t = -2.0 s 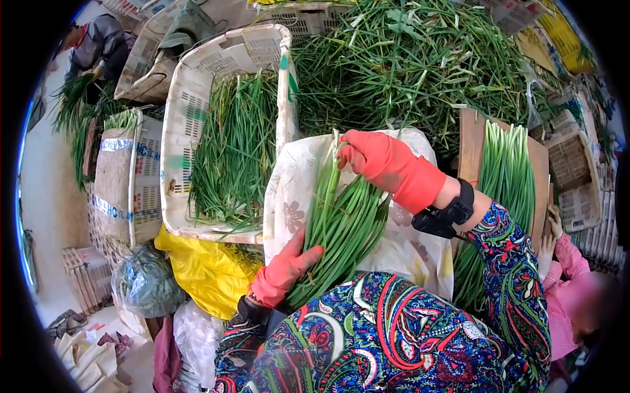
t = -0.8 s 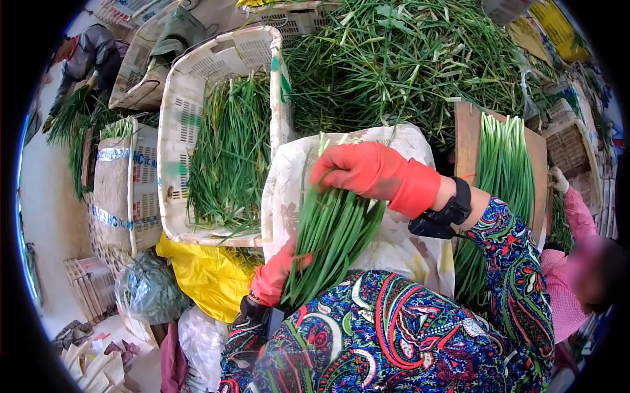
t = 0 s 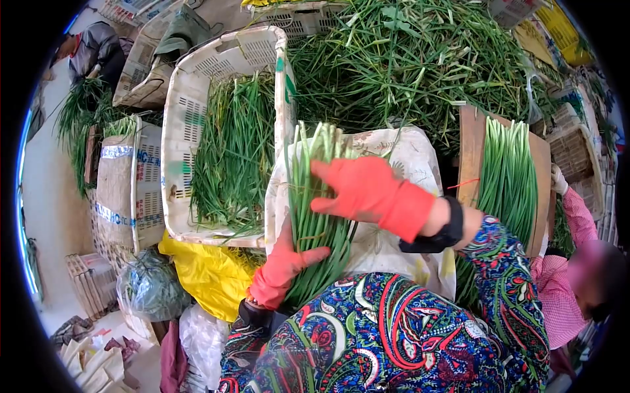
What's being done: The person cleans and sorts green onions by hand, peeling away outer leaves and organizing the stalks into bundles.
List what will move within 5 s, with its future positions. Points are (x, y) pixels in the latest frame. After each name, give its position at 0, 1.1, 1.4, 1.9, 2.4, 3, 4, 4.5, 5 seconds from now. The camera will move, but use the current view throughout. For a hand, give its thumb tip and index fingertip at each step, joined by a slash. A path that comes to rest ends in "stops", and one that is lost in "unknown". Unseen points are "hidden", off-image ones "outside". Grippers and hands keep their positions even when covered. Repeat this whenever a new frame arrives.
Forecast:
left hand: (327, 252)/(309, 206) (327, 251)/(306, 206) (320, 248)/(307, 205) (308, 245)/(301, 209) (308, 246)/(300, 210) (323, 263)/(309, 216) (318, 260)/(306, 214) (292, 247)/(296, 223) (291, 253)/(290, 244)
right hand: (316, 204)/(318, 173) (316, 176)/(322, 165) (327, 211)/(324, 218) outside (323, 184)/(315, 178) (354, 82)/(344, 75) (389, 103)/(361, 74) (425, 76)/(421, 50) (367, 155)/(364, 150)

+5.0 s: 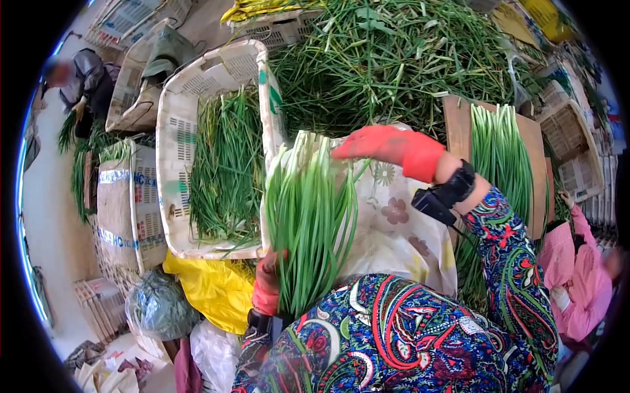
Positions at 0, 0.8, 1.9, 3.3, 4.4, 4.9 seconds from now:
left hand: (288, 260)/(286, 251) (273, 256)/(288, 252) (282, 253)/(303, 248) (276, 257)/(288, 248) (280, 252)/(287, 236) (284, 257)/(291, 243)
right hand: (346, 157)/(345, 153) (350, 126)/(334, 112) (328, 158)/(328, 156) (358, 117)/(348, 92) (328, 174)/(326, 159) (332, 126)/(332, 123)

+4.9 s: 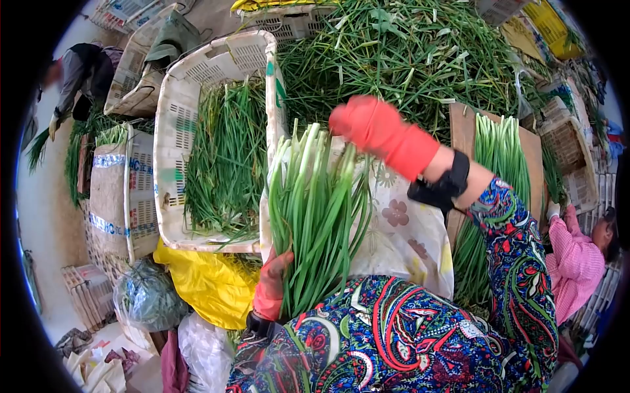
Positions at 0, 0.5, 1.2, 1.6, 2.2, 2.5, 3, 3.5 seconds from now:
left hand: (284, 254)/(291, 240) (284, 254)/(290, 233) (298, 256)/(291, 225) (292, 253)/(287, 226) (293, 253)/(292, 228) (305, 258)/(299, 224) (312, 264)/(297, 224) (305, 253)/(299, 223)
right hand: (344, 123)/(343, 120) (331, 180)/(329, 154) (383, 31)/(379, 27) (327, 162)/(332, 145) (318, 195)/(311, 184) (319, 181)/(326, 177) (415, 17)/(416, 15) outside

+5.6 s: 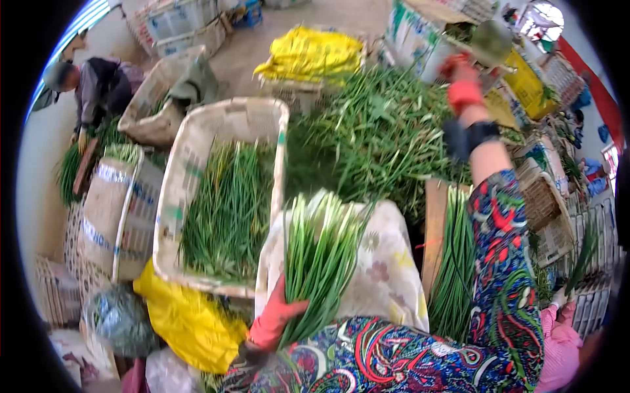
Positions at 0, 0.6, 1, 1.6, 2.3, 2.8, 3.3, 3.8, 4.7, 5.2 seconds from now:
bunch of green onions: (320, 260) (321, 263) (312, 261) (324, 256) (348, 228) (429, 157) (410, 141) (338, 210) (311, 212) (314, 215)
left hand: (311, 303)/(300, 262) (313, 303)/(305, 261) (301, 299)/(290, 260) (316, 294)/(305, 257) (298, 236)/(304, 230) (428, 158)/(448, 111) (337, 180)/(356, 191) (311, 246)/(337, 250) (308, 277)/(319, 271) (314, 281)/(321, 274)
right hand: (441, 65)/(437, 63) (331, 177)/(333, 175) (395, 164)/(402, 147) (326, 189)/(307, 179) (385, 149)/(364, 142) (433, 76)/(419, 68) (396, 107)/(391, 89) (312, 292)/(303, 280) (330, 238)/(322, 227) (334, 208)/(339, 220)

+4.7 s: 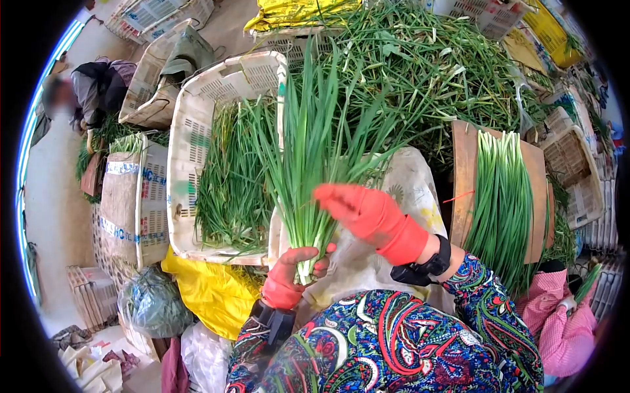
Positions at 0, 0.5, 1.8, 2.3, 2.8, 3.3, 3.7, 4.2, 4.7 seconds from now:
bunch of green onions: (311, 172) (314, 176) (310, 173) (300, 162) (295, 166) (300, 172) (306, 170) (313, 171) (316, 169)
long green onion leaf: hidden hidden (408, 115) (457, 203) hidden hidden hidden hidden hidden
left hand: (313, 251)/(327, 241) (320, 255)/(329, 244) (313, 221)/(326, 217) (311, 211)/(322, 203) (316, 241)/(320, 233) (323, 246)/(322, 237) (328, 252)/(328, 237) stops
right hand: (334, 204)/(323, 191) (337, 166)/(346, 178) (356, 181)/(348, 193) (485, 176)/(465, 178) (309, 213)/(313, 203) (344, 99)/(332, 112) (324, 147)/(330, 161) (336, 145)/(341, 161) (335, 137)/(343, 153)

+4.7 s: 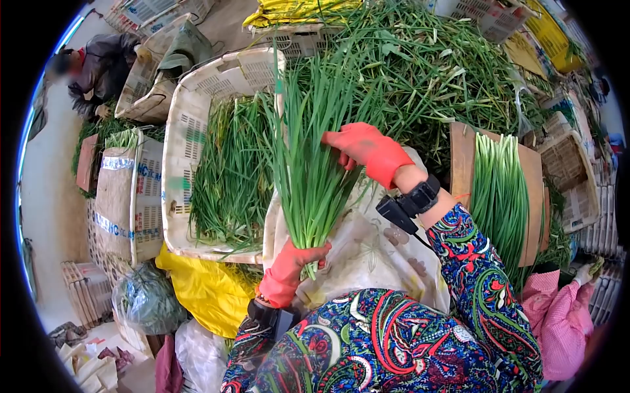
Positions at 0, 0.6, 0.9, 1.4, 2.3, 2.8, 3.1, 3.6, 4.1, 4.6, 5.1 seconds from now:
bunch of green onions: (313, 169) (313, 171) (305, 163) (307, 158) (307, 159) (273, 120) (299, 94) (325, 164) (292, 172) (293, 186) (280, 185)
left hand: (328, 251)/(326, 239) (328, 249)/(327, 236) (320, 229)/(323, 221) (324, 215)/(320, 196) (320, 219)/(314, 205) (277, 177)/(272, 166) (266, 177)/(242, 132) (306, 233)/(309, 223) (302, 239)/(299, 228) (286, 263)/(288, 251) (278, 267)/(277, 259)
right hand: (332, 137)/(340, 153) (339, 140)/(326, 150) (341, 159)/(331, 167) (425, 26)/(408, 24) (348, 116)/(349, 114) (417, 126)/(418, 117) (292, 193)/(279, 179) (304, 217)/(293, 218) (332, 201)/(328, 194) (355, 125)/(359, 122) (427, 47)/(433, 43)

